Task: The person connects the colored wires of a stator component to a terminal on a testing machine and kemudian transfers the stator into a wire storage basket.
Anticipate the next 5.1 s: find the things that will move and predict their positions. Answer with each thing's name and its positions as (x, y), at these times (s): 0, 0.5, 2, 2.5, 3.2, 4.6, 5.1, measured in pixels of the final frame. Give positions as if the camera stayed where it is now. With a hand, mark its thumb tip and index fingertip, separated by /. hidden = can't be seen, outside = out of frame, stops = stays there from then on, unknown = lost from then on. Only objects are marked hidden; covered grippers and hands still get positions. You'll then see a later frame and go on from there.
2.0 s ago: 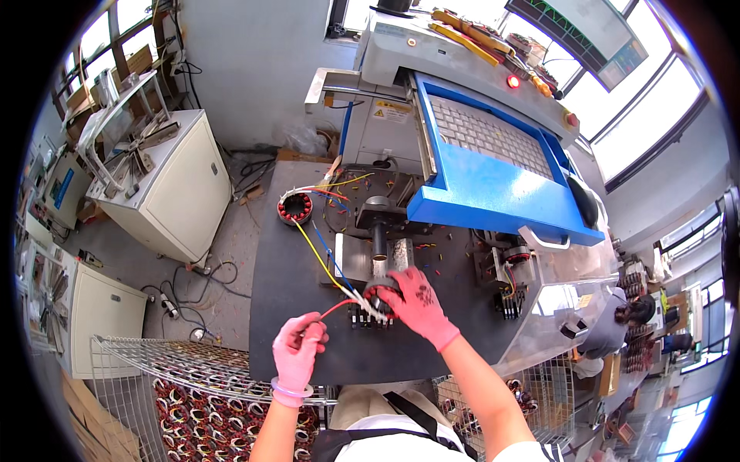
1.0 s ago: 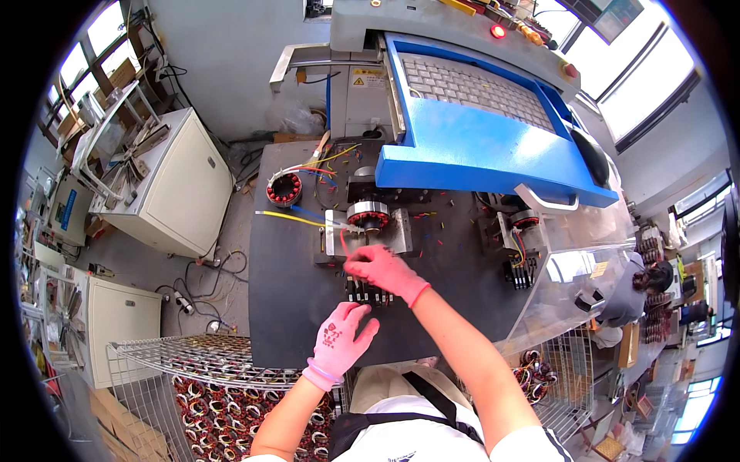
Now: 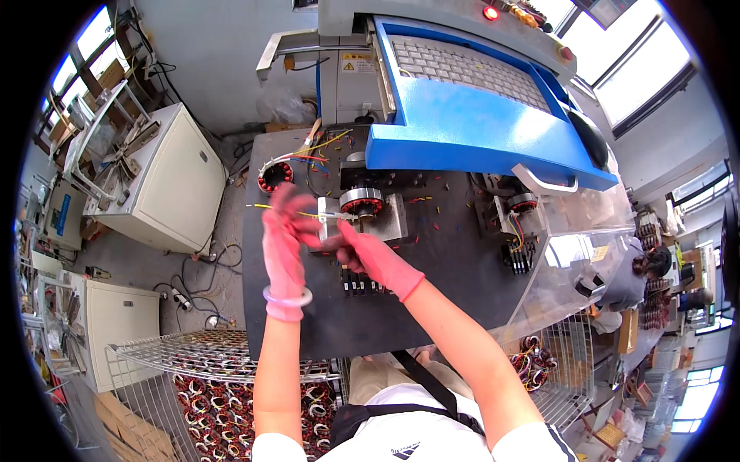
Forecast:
clear sliding safety cover with black handle: (575, 254) (575, 254) (575, 254) (575, 254) (575, 254) (575, 254) (514, 268)
left hand: (274, 218)/(299, 199) (360, 319)/(353, 290) (354, 322)/(344, 293) (333, 301)/(328, 288) (331, 302)/(326, 289) (306, 299)/(289, 293) (357, 367)/(339, 362)
right hand: (336, 232)/(332, 249) (356, 256)/(361, 253) (346, 261)/(353, 255) (383, 211)/(382, 188) (373, 212)/(370, 182) (596, 278)/(605, 276) (531, 310)/(525, 307)

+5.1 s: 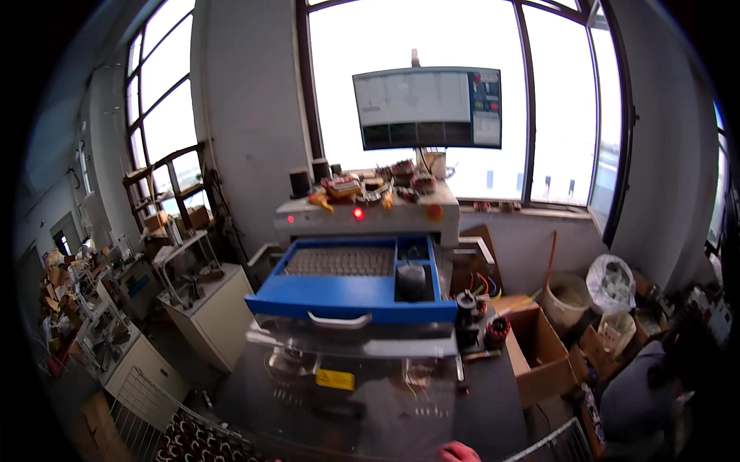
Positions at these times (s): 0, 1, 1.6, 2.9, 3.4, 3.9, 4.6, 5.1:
copper-wound stator with red, yellow and blue leads: (421, 367) (421, 367) (432, 355) hidden (271, 281) (271, 281) (317, 461) hidden
clear sliding safety cover with black handle: (353, 390) (271, 375) stops
left hand: (280, 461)/(274, 457) (431, 440)/(426, 418) (434, 438)/(430, 417) outside outside outside (285, 425)/(349, 438) unknown
right hand: (440, 453)/(438, 451) (374, 430)/(380, 414) (432, 364)/(433, 340) (356, 418)/(360, 409) outside (291, 322)/(293, 290) outside unknown

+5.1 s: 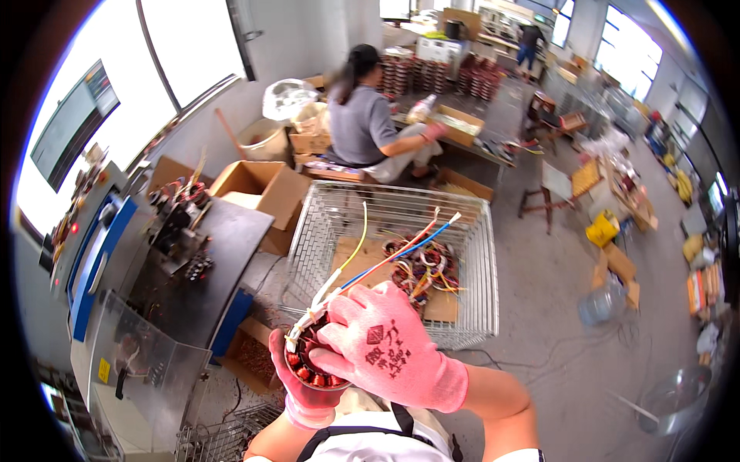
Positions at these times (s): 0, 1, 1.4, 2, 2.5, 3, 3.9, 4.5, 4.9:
copper-wound stator with red, yellow and blue leads: (320, 352) (573, 276) (642, 268) (644, 233) (590, 165) (569, 139) (547, 110) (539, 109) (538, 109)
left hand: (260, 340)/(302, 314) (560, 265)/(557, 245) (639, 269)/(617, 250) (635, 244)/(623, 224) (571, 166)/(571, 171) (557, 142)/(553, 147) (536, 118)/(533, 122) (526, 117)/(531, 122) (522, 118)/(531, 122)
right hand: (324, 351)/(335, 346) (560, 294)/(568, 282) (624, 287)/(631, 274) (628, 260)/(633, 247) (586, 184)/(585, 174) (565, 161)/(564, 154) (548, 129)/(546, 122) (541, 129)/(539, 123) (540, 127)/(538, 124)

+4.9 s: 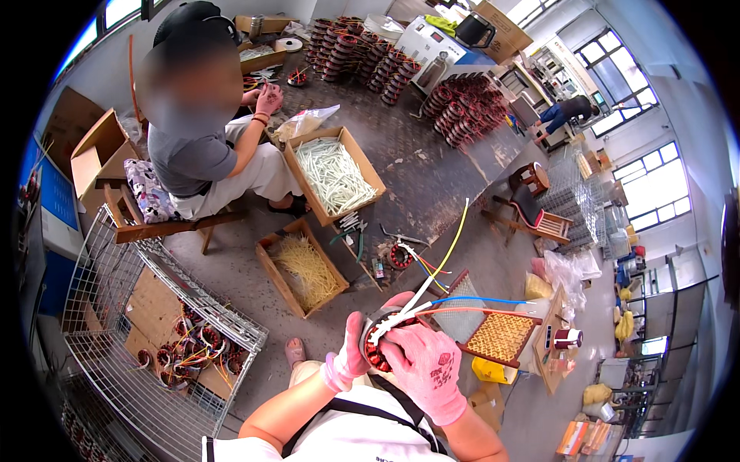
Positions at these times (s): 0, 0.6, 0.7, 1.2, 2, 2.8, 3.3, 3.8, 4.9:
copper-wound stator with red, yellow and blue leads: (392, 340) (398, 338) (396, 336) (397, 332) (483, 275) (420, 227) (420, 227) (420, 227) hidden
left hand: (350, 310)/(408, 294) (357, 297)/(425, 312) (359, 296)/(429, 311) (359, 296)/(419, 303) (429, 282)/(416, 279) (311, 411)/(306, 409) (304, 453)/(301, 448) outside outside
right hand: (390, 346)/(389, 339) (414, 310)/(420, 301) (437, 287)/(444, 276) (429, 341)/(434, 319) (472, 294)/(472, 282) (405, 252)/(406, 249) (357, 364)/(356, 358) (264, 403)/(267, 393) (177, 425)/(184, 416)

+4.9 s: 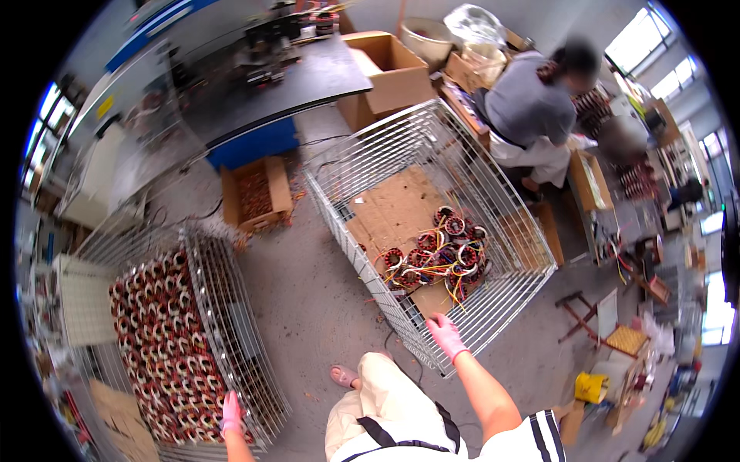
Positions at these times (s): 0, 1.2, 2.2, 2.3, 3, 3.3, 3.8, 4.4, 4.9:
copper-wound stator with red, yellow and blue leads: hidden (360, 271) (192, 239) (173, 248) (166, 249) (222, 184) (246, 106) (254, 58) (256, 52)
left hand: (232, 391)/(233, 389) (316, 181)/(297, 159) (120, 203)/(134, 214) (93, 215)/(110, 221) (97, 264)/(101, 264) (156, 276)/(156, 279) (192, 82)/(195, 87) (234, 87)/(236, 85) (242, 82)/(242, 81)
right hand: (428, 320)/(431, 315) (361, 267)/(363, 266) (173, 224)/(193, 213) (158, 227)/(172, 228) (132, 239)/(151, 220) (199, 161)/(212, 152) (238, 99)/(256, 87) (251, 59)/(254, 48) (249, 67)/(254, 65)

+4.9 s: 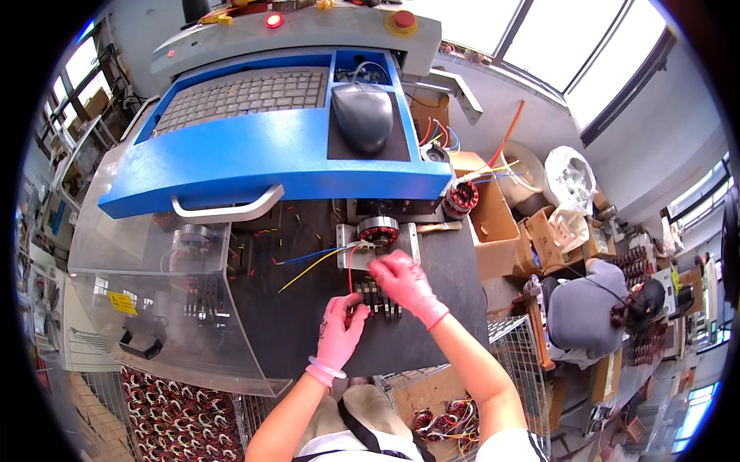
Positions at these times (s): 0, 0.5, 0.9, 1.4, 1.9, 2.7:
left hand: (364, 309)/(360, 299) (379, 337)/(375, 311) (378, 337)/(374, 314) (334, 285)/(351, 275) (373, 342)/(367, 316) (355, 319)/(359, 306)
right hand: (372, 272)/(377, 263) (377, 280)/(380, 275) (374, 284)/(380, 277) (348, 262)/(344, 271) (374, 282)/(380, 278) (342, 281)/(341, 289)

